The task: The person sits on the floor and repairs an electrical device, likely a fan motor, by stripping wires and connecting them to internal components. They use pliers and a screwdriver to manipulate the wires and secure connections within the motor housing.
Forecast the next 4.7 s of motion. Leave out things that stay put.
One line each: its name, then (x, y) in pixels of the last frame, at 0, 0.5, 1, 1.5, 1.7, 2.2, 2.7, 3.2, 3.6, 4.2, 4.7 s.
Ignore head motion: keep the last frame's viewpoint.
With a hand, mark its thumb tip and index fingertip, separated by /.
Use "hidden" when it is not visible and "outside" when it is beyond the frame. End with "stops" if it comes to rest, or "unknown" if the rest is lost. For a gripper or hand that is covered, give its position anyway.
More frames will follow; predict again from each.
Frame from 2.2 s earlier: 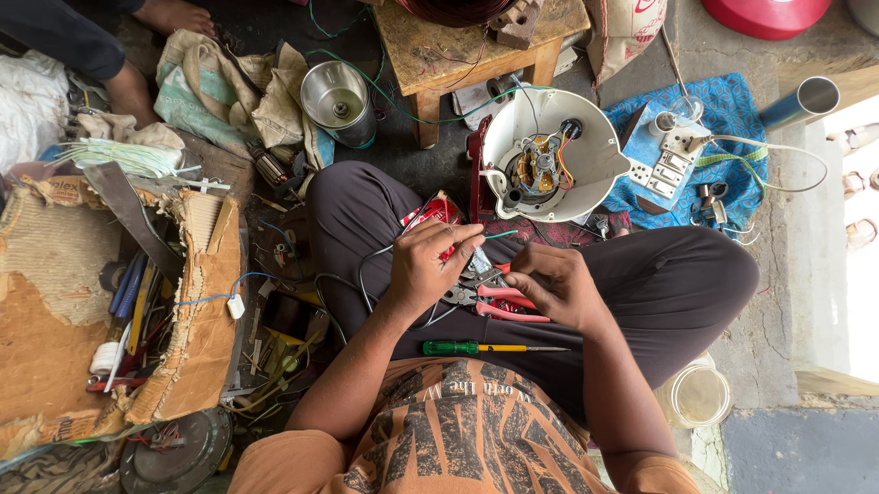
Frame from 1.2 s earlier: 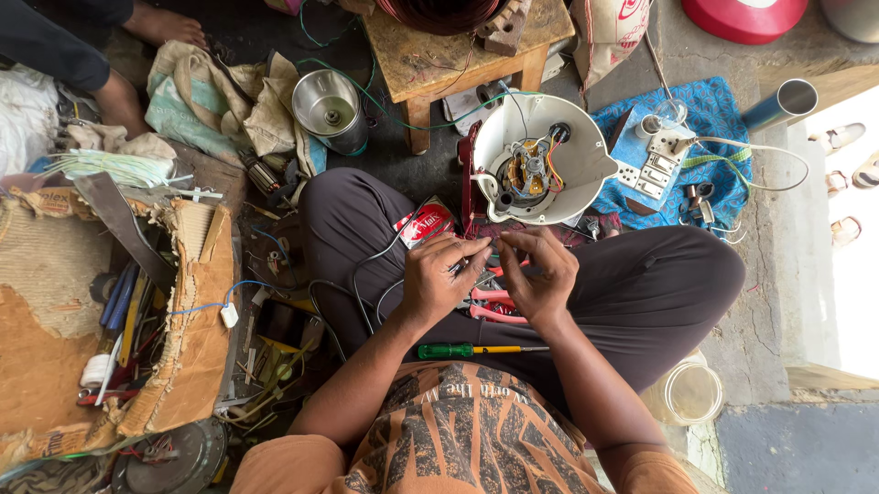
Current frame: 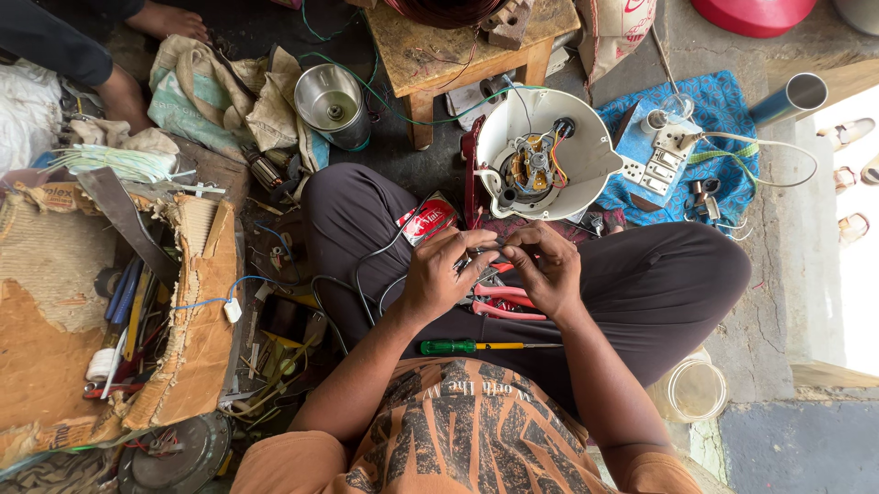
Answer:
black power cord with red and green wire ends: (481, 248) (480, 252) (482, 251) (480, 251) (478, 251) (464, 252) (415, 236) (416, 234) (431, 235) (481, 237) (481, 237)
left hand: (495, 255)/(489, 233) (496, 257)/(494, 245) (489, 252)/(488, 246) (490, 255)/(485, 244) (485, 251)/(481, 243) (472, 249)/(468, 244) (406, 221)/(406, 218) (410, 218)/(409, 217) (433, 224)/(429, 220) (488, 239)/(484, 231) (485, 238)/(482, 231)
right hand: (504, 249)/(511, 247) (506, 252)/(512, 254) (501, 253)/(505, 247) (499, 250)/(502, 245) (493, 252)/(499, 243) (478, 252)/(483, 245) (441, 102)/(446, 42) (448, 90)/(438, 81) (467, 140)/(469, 135) (509, 232)/(508, 229) (506, 236)/(506, 231)

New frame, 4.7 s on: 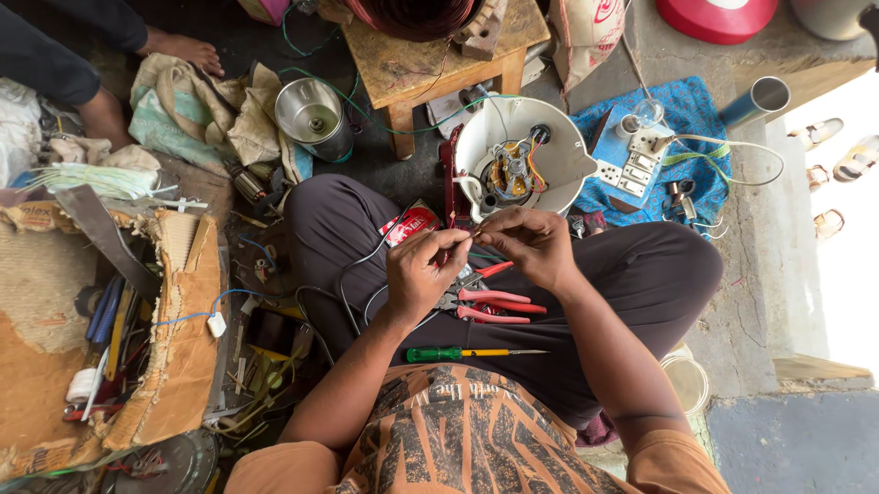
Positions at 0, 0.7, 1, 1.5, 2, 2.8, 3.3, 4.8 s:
pink-handled pliers: (474, 303) (474, 303) (474, 303) (474, 303) (461, 297) (478, 249) (481, 252) (496, 269)
black power cord with red and green wire ends: (463, 240) (461, 244) (463, 244) (438, 239) (425, 223) (421, 226) (424, 232) (439, 252)
left hand: (467, 241)/(463, 234) (468, 243)/(463, 236) (469, 246)/(464, 237) (437, 231)/(446, 209) (411, 222)/(419, 217) (410, 229)/(416, 224) (416, 237)/(421, 237) (443, 255)/(447, 246)
right hand: (488, 238)/(488, 234) (488, 242)/(486, 235) (484, 245)/(483, 240) (511, 236)/(518, 228) (467, 315)/(477, 294) (488, 269)/(482, 250) (496, 274)/(489, 255) (497, 280)/(511, 275)

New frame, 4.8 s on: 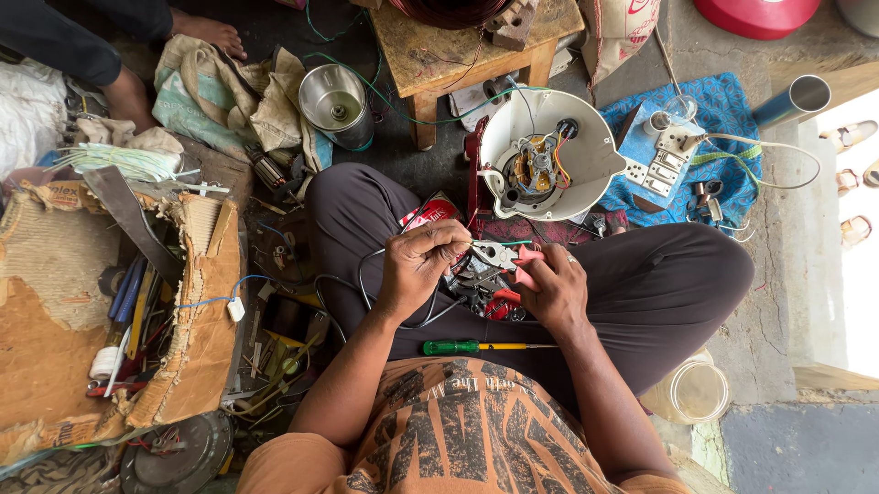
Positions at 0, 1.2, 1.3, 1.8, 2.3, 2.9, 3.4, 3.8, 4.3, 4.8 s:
pink-handled pliers: (516, 262) (516, 262) (516, 259) (523, 265) (497, 298) (510, 290) stops
black power cord with red and green wire ends: (460, 243) (462, 242) (462, 240) (445, 220) (454, 227) (496, 234) (520, 174) (492, 225) (516, 219) (525, 222)
left hand: (464, 246)/(469, 237) (465, 244)/(481, 234) (475, 263)/(476, 228) (447, 225)/(445, 203) (458, 227)/(451, 208) (495, 250)/(501, 236) (541, 169)/(537, 154) (568, 140)/(560, 136) (557, 122)/(554, 127) (558, 130)/(556, 131)
right hand: (515, 274)/(530, 269) (514, 275)/(525, 271) (515, 274)/(525, 267) (530, 280)/(533, 273) (522, 318)/(495, 308) (525, 286)/(542, 255) (475, 258)/(477, 233) (621, 128)/(639, 109) (595, 134)/(613, 113) (596, 135)/(606, 117)

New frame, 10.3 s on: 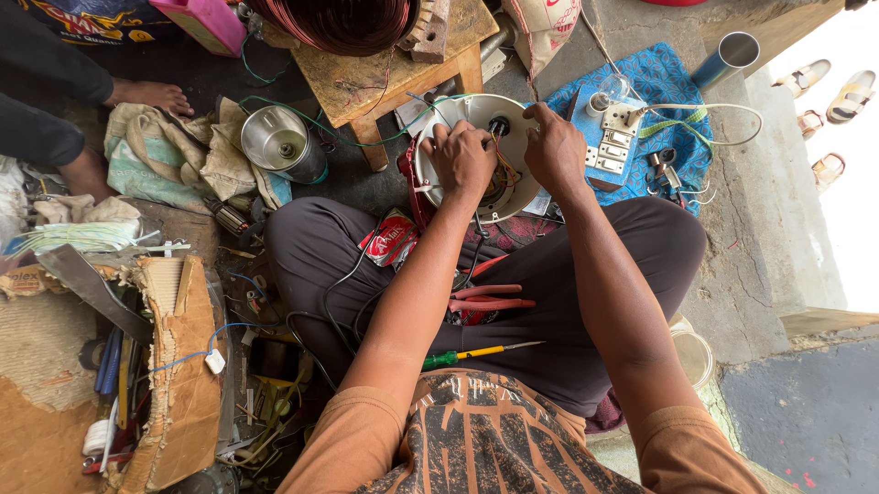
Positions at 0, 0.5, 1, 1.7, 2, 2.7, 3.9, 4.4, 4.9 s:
left hand: (491, 142)/(486, 141) (491, 143)/(487, 141) (493, 145)/(490, 140) (494, 144)/(490, 139) (492, 146)/(490, 140) (494, 143)/(491, 137) (489, 147)/(488, 132) (462, 134)/(454, 114) (459, 114)/(467, 106)
right hand: (532, 133)/(530, 116) (530, 132)/(529, 114) (531, 133)/(530, 115) (531, 131)/(529, 115) (532, 132)/(529, 115) (535, 124)/(532, 119) (533, 127)/(536, 115) (537, 133)/(536, 120) (478, 168)/(479, 160)

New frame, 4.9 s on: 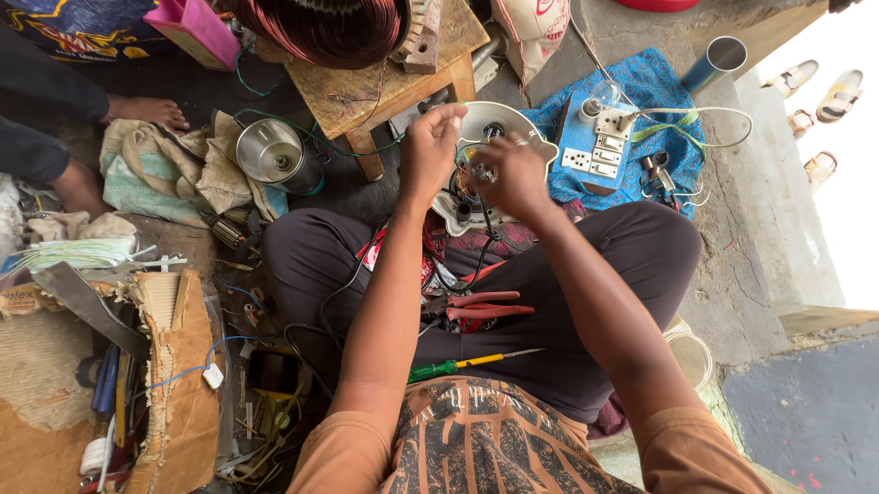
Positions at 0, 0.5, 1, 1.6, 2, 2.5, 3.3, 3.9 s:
black power cord with red and green wire ends: (490, 233) (494, 232) (496, 228) (495, 224) (498, 227) (499, 225) (466, 268) (480, 264)
red vented base cover: (427, 236) (427, 236) (427, 236) (413, 193) (420, 192) (423, 204) (445, 204) (463, 180)
left hand: (456, 121)/(464, 113) (443, 145)/(428, 125) (477, 158)/(471, 144) (435, 215)/(414, 184) (436, 218)/(407, 192) (398, 174)/(411, 175) (396, 180)/(397, 186) (428, 114)/(425, 136)
right hand: (475, 174)/(476, 166) (474, 168)/(474, 166) (482, 168)/(485, 160) (477, 152)/(483, 150) (476, 169)/(477, 161) (470, 170)/(481, 168) (476, 169)/(485, 164) (497, 164)/(493, 150)

